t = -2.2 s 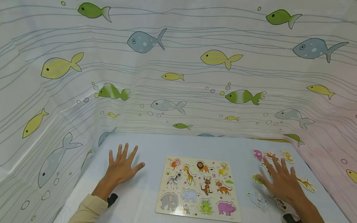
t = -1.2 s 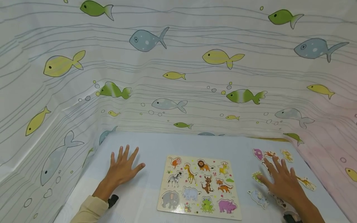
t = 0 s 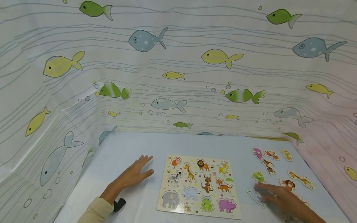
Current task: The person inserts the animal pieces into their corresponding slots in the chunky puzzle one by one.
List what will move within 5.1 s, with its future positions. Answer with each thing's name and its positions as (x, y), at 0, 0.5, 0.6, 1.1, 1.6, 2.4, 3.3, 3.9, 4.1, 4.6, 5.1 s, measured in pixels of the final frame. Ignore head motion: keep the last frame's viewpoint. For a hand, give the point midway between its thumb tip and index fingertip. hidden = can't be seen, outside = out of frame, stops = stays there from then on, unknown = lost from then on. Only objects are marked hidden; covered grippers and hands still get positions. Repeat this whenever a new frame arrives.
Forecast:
light blue animal puzzle piece: (256, 197) (256, 197) (256, 197) (256, 197) (255, 197) (257, 195) (243, 186) (223, 181) (218, 181) (210, 181) (202, 184)
left hand: (149, 164) (155, 170) (155, 170) (162, 175) (163, 180) stops
right hand: (255, 194) (250, 196) (250, 196) (251, 196) (253, 198) (252, 190) (240, 186) (220, 180) (216, 178) (209, 182) (200, 184)

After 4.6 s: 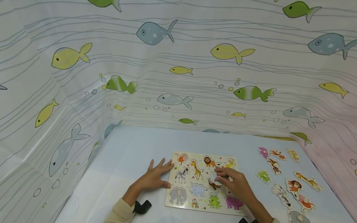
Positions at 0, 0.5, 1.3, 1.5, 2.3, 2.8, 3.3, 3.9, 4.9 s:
light blue animal puzzle piece: (215, 179) (207, 181) (200, 185) (197, 186) (194, 189) stops
right hand: (213, 180) (205, 182) (196, 186) (193, 189) (189, 191) (190, 191) (190, 191) (189, 192) (193, 181)

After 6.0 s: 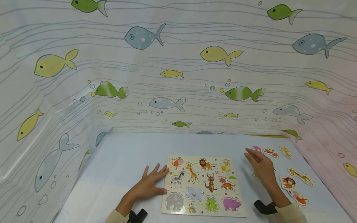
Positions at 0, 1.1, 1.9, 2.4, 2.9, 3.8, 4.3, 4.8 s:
purple hippo puzzle piece: (257, 150) (257, 152) (256, 150) (257, 149) (256, 149) (256, 147) (255, 152) (254, 164)
right hand: (243, 152) (259, 145) (258, 148) (256, 151) (256, 150) (256, 145) (255, 151) (255, 164)

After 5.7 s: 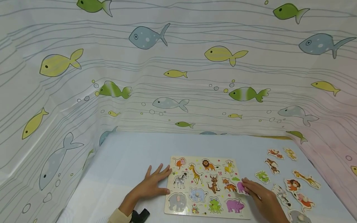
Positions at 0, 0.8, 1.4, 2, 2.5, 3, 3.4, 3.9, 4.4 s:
purple hippo puzzle piece: (243, 188) (232, 204) (231, 205) (231, 204) (232, 205) (233, 204) stops
right hand: (242, 189) (228, 206) (230, 207) (229, 206) (230, 204) (230, 204) (236, 195) (268, 181) (315, 173)

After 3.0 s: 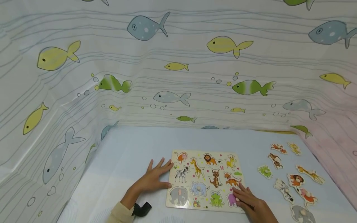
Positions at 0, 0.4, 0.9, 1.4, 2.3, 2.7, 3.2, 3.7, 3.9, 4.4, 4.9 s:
yellow giraffe puzzle piece: (312, 175) (312, 175) (312, 175) (312, 175) (312, 175) (312, 175) (310, 173) (309, 173) (309, 172) (316, 167) (301, 161)
right hand: (231, 199) (237, 190) (271, 177) (320, 170) (320, 169) (311, 169) (305, 171) (304, 171) (304, 170) (310, 165) (296, 159)

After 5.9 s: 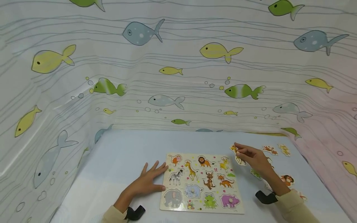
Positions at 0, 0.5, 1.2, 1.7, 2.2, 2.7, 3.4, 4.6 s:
yellow giraffe puzzle piece: (238, 155) (216, 158) (196, 162) (191, 168) stops
right hand: (235, 155) (213, 158) (193, 162) (187, 166) (186, 169) (186, 169) (187, 170) (197, 163)

